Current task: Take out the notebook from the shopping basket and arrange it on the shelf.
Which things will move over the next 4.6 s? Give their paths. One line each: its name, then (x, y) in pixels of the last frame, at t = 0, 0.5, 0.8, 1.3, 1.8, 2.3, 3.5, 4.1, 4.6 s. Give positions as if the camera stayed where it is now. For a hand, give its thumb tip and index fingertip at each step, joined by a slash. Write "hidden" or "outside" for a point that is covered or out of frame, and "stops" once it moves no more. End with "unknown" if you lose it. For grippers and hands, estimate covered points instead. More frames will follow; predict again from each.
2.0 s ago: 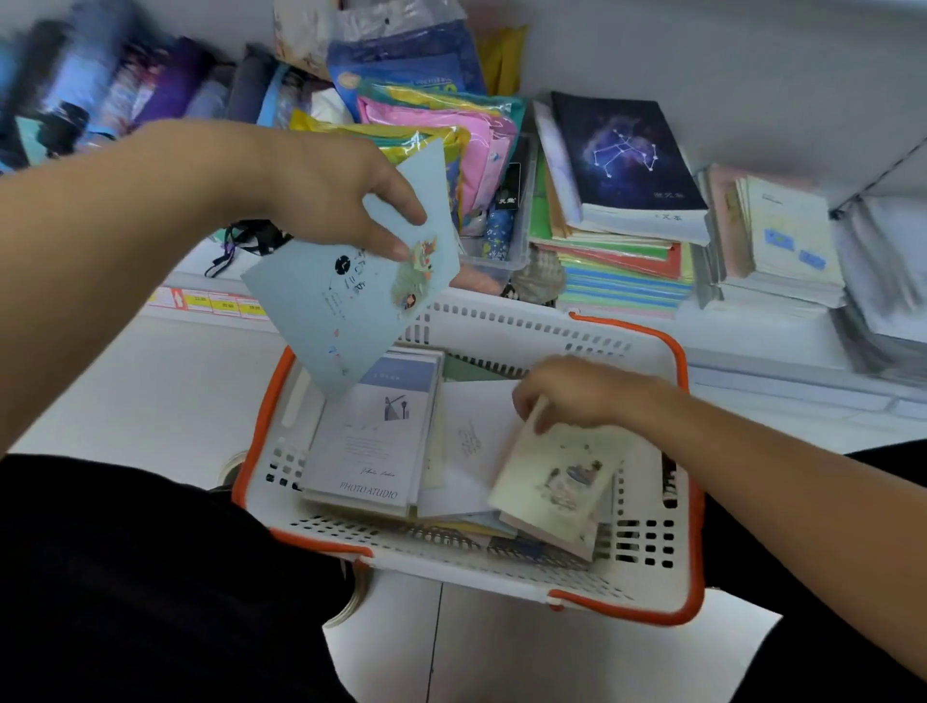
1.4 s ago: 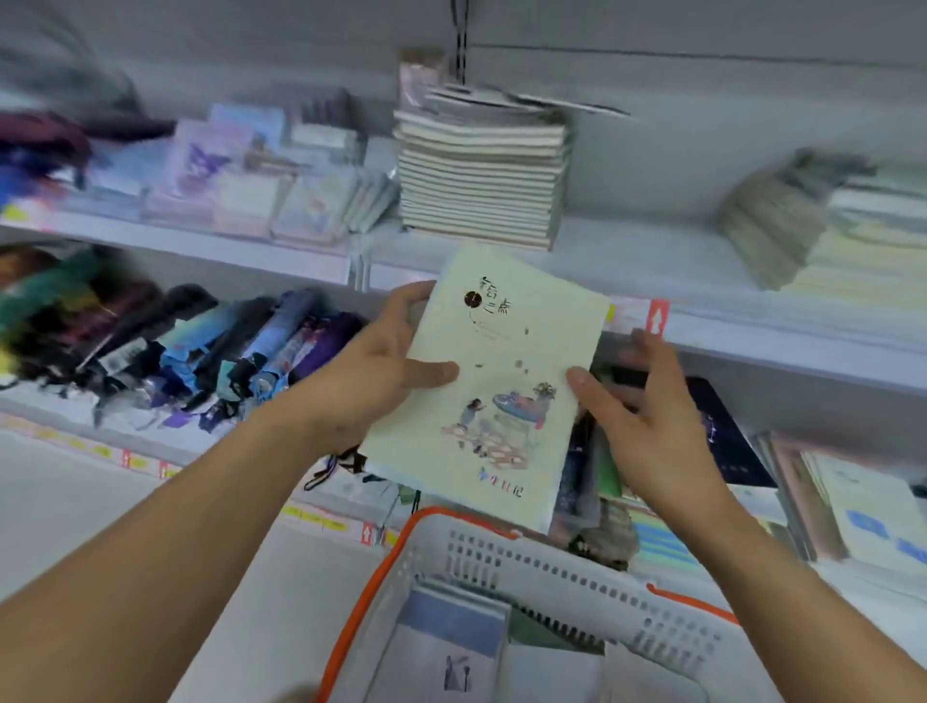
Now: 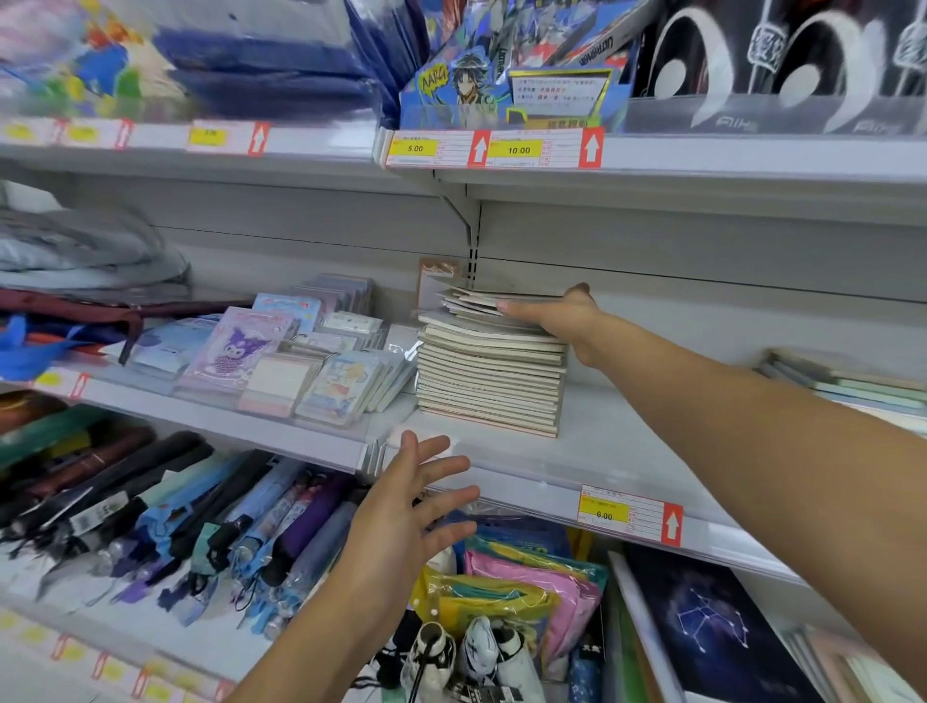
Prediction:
cream illustrated notebook: (500, 300) (460, 295) (458, 296) (485, 295) (484, 297) hidden hidden hidden hidden
left hand: (413, 437)/(454, 435) (405, 436)/(445, 443) (417, 442)/(457, 450) (428, 449)/(469, 466) (427, 452)/(468, 469) outside outside outside outside
right hand: (493, 301)/(555, 302) (439, 328)/(441, 279) (452, 300)/(470, 304) (529, 298)/(515, 302) (494, 302)/(536, 305) outside outside outside outside

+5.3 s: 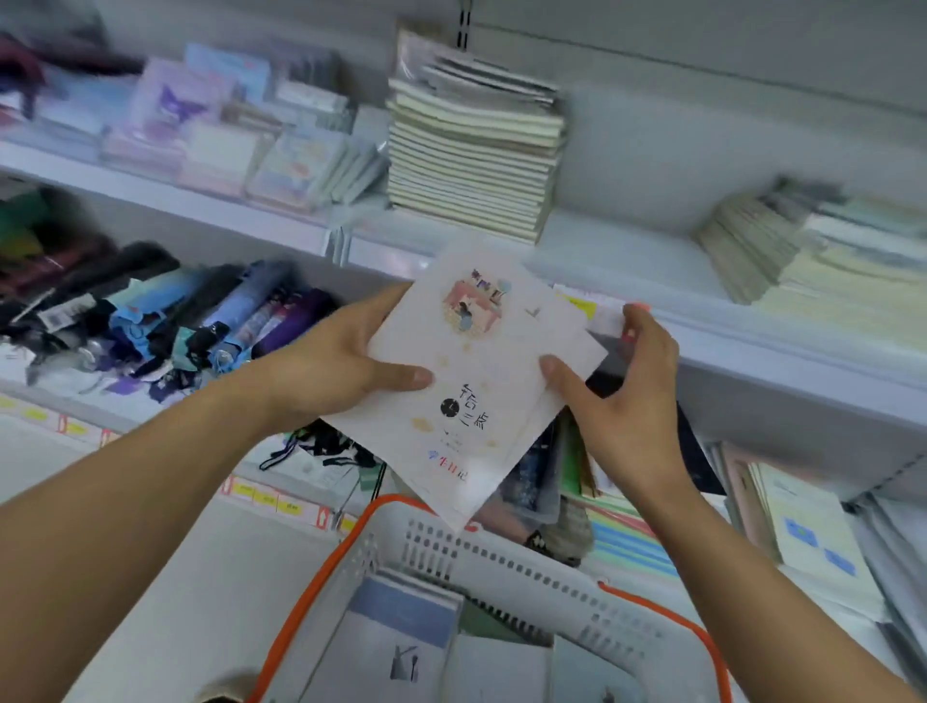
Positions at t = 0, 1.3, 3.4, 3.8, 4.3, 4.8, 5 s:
pale pink illustrated notebook: (461, 384) (486, 30) hidden hidden hidden hidden hidden
light blue illustrated notebook: (594, 677) hidden (458, 551) (435, 572) (483, 295) hidden hidden
cream illustrated notebook: hidden hidden (470, 639) (492, 496) (422, 247) outside (492, 24)
left hand: (433, 377)/(454, 294) (465, 310)/(470, 325) (442, 489)/(481, 494) (461, 485)/(520, 401) (358, 301)/(366, 203) (366, 150)/(380, 137) (374, 171)/(390, 159)
right hand: (550, 360)/(625, 306) (586, 122)/(574, 137) (486, 606)/(499, 602) (491, 447)/(500, 407) (536, 282)/(502, 303) (570, 60)/(554, 54) outside/(541, 33)

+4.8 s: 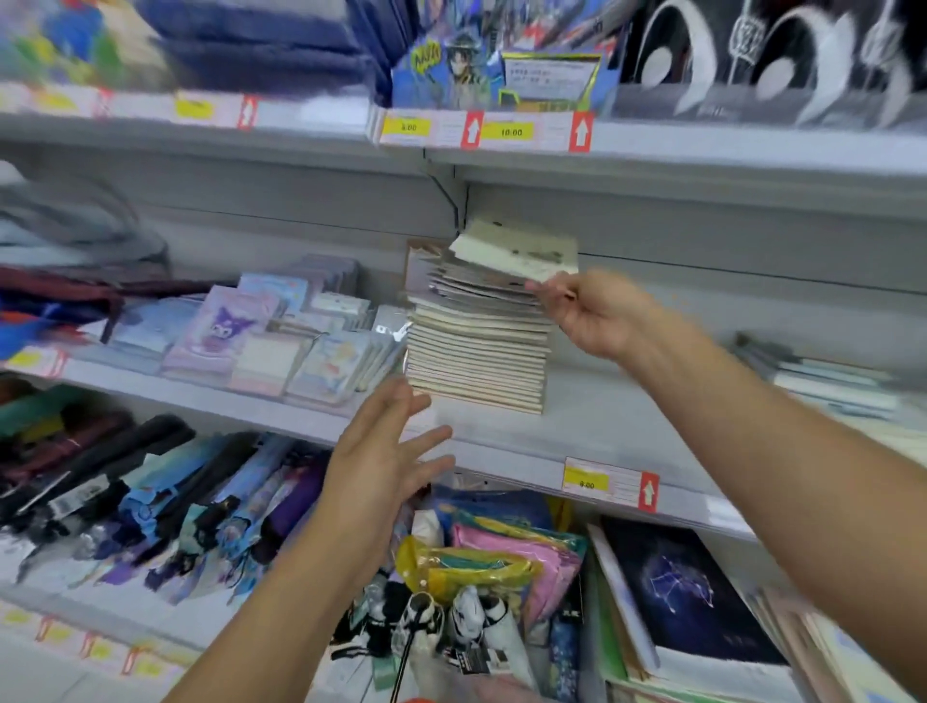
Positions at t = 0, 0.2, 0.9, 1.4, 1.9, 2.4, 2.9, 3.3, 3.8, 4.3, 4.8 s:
cream illustrated notebook: (517, 249) (488, 261) (482, 269) (482, 269) (482, 269) (482, 269) hidden hidden hidden hidden hidden
left hand: (407, 386)/(416, 371) (412, 399)/(424, 386) (395, 404)/(412, 397) (404, 415)/(416, 405) (419, 422)/(426, 412) (413, 425)/(419, 411) (439, 646)/(416, 645) (441, 702)/(423, 685) outside/(421, 689) (395, 687)/(391, 649) (389, 657)/(417, 652)
right hand: (554, 289)/(540, 283) (520, 241)/(527, 264) (482, 297)/(526, 299) (494, 298)/(520, 306) (515, 294)/(533, 286) (490, 300)/(518, 295) outside outside outside outside outside

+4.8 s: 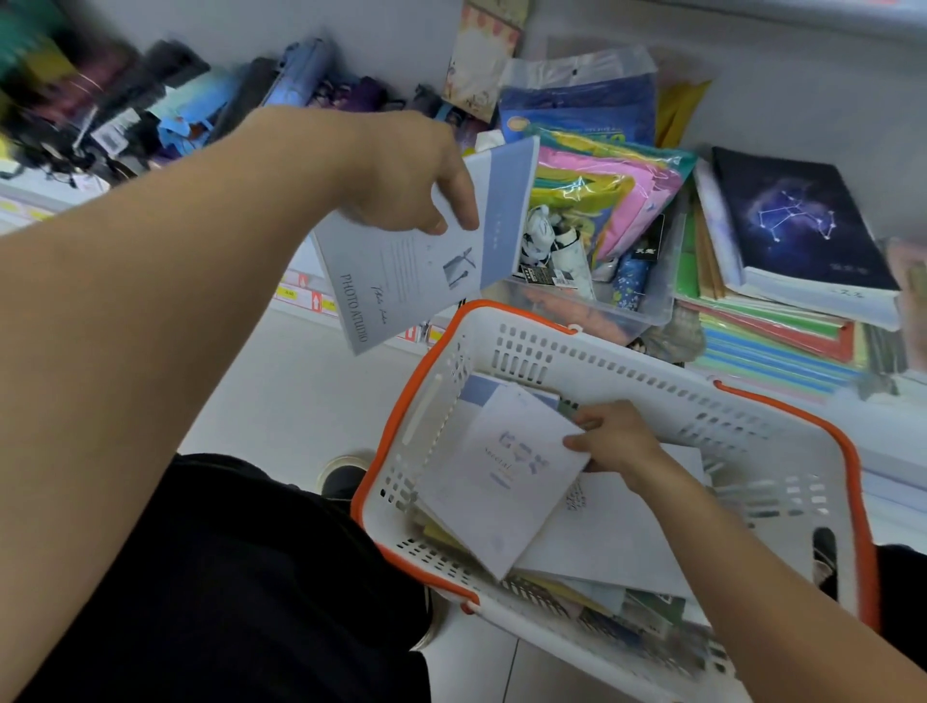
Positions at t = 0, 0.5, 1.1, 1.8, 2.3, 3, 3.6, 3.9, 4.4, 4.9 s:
white notebook with blue band: (420, 249) (430, 245) outside outside hidden hidden hidden hidden hidden hidden
white notebook with small purple print: (503, 475) (510, 458) (502, 31) outside hidden hidden hidden hidden hidden hidden
purple-framed photo notebook: hidden hidden (527, 391) (527, 391) (527, 391) (499, 427) (408, 261) (404, 266) (412, 271) (434, 202)
white notebook with blue band: (481, 391) (481, 391) (481, 391) (481, 391) (481, 391) (481, 391) (481, 391) (490, 458) (542, 465) (602, 265)
left hand: (451, 223)/(484, 225) (465, 225)/(484, 222) outside outside (472, 46)/(443, 101) (510, 266)/(490, 244) (451, 242)/(456, 191) (449, 238)/(468, 169) (452, 247)/(484, 163) (483, 155)/(506, 150)
right hand: (561, 440)/(570, 421) (578, 406)/(579, 389) (623, 5)/(633, 16) outside (467, 374)/(456, 344) (547, 372)/(546, 374) (520, 420)/(535, 409) (534, 423)/(552, 399) (609, 438)/(618, 442) (653, 260)/(645, 247)

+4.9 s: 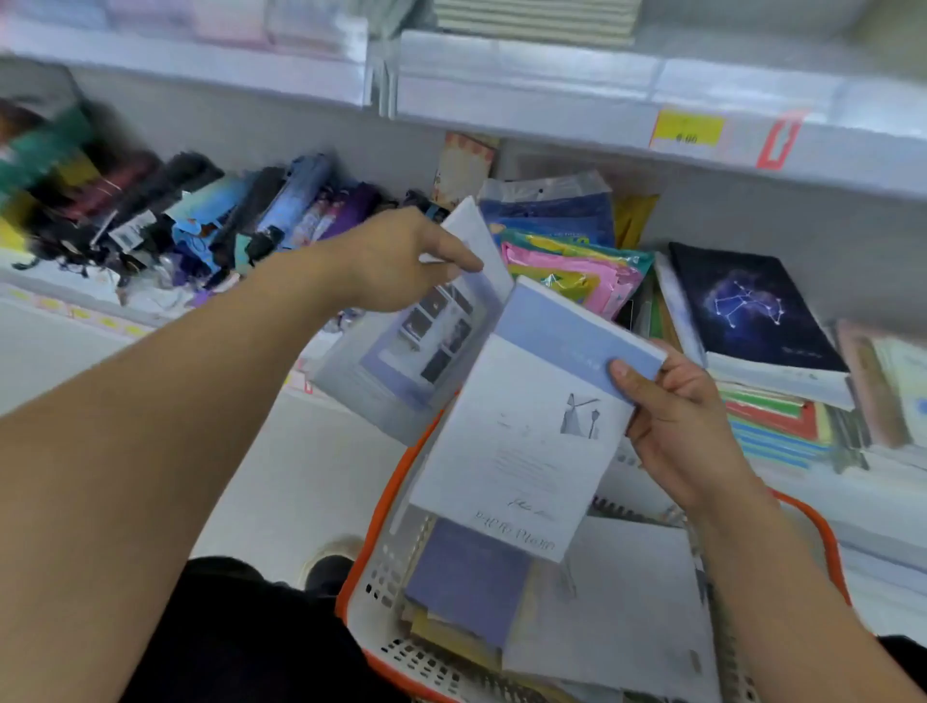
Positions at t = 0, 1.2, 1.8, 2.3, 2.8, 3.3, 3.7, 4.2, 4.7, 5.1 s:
purple-framed photo notebook: (413, 336) outside hidden hidden hidden hidden hidden hidden hidden hidden
white notebook with blue band: (536, 420) outside hidden hidden hidden hidden hidden hidden hidden hidden
purple notebook: (471, 580) (471, 580) (471, 580) (511, 503) (445, 395) (437, 396) (448, 396) (438, 402) (440, 379) outside
cream constellation notebook: hidden hidden hidden (475, 580) (475, 580) (475, 564) (477, 568) (520, 565) (544, 526) (550, 156)
left hand: (460, 272)/(480, 266) outside (511, 354)/(495, 358) (503, 389)/(493, 342) (460, 339)/(489, 330) (460, 340)/(490, 317) (465, 340)/(494, 315) (461, 342)/(492, 318) (459, 337)/(491, 307) (535, 154)/(538, 170)
right hand: (611, 360)/(606, 345) outside (501, 526)/(529, 493) (564, 436)/(572, 433) (496, 504)/(536, 462) (516, 515)/(542, 480) (504, 534)/(544, 497) (583, 508)/(594, 514) (591, 470)/(579, 448) (621, 178)/(625, 156)

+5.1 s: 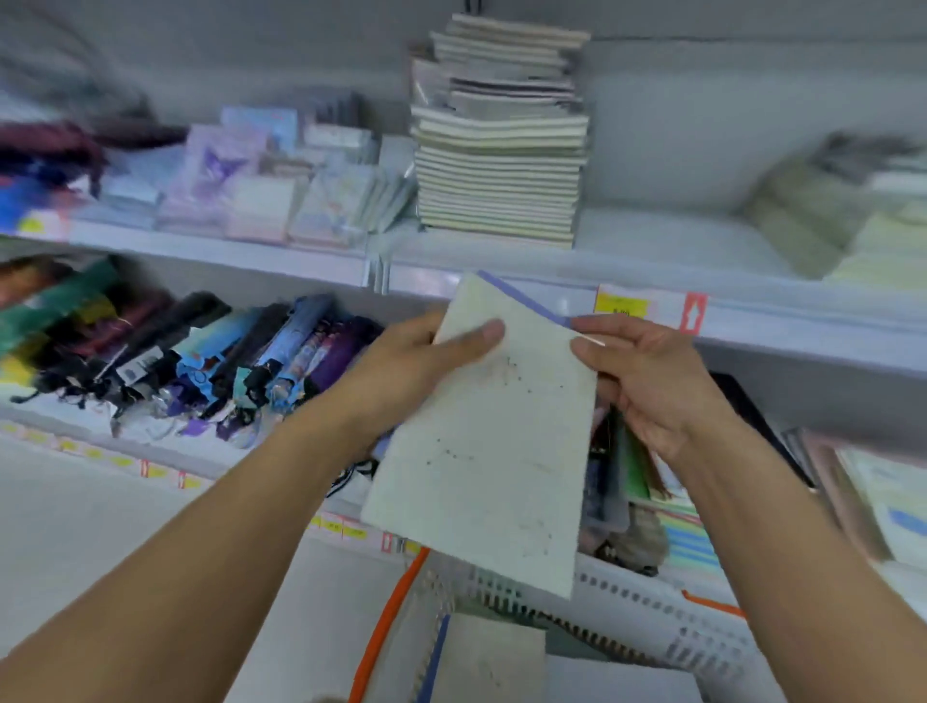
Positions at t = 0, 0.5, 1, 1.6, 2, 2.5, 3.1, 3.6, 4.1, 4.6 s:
purple notebook: (521, 297) (465, 21) outside hidden hidden hidden hidden hidden hidden hidden
cream constellation notebook: (490, 435) (457, 142) outside outside outside outside hidden hidden hidden hidden
cream constellation notebook: (490, 662) (490, 662) (490, 662) (490, 662) outside (528, 279) outside outside outside hidden
left hand: (498, 346)/(503, 349) (419, 115)/(402, 121) (380, 179)/(413, 188) (477, 449)/(467, 451) (481, 466)/(468, 461) (501, 308)/(507, 302) (397, 212)/(434, 239) (437, 237)/(462, 262) (432, 241)/(462, 267) (543, 501)/(527, 512)
right hand: (572, 345)/(573, 327) (548, 247)/(533, 220) outside (494, 676)/(527, 617) (531, 628)/(547, 622) (572, 300)/(549, 291) outside outside outside outside/(599, 634)

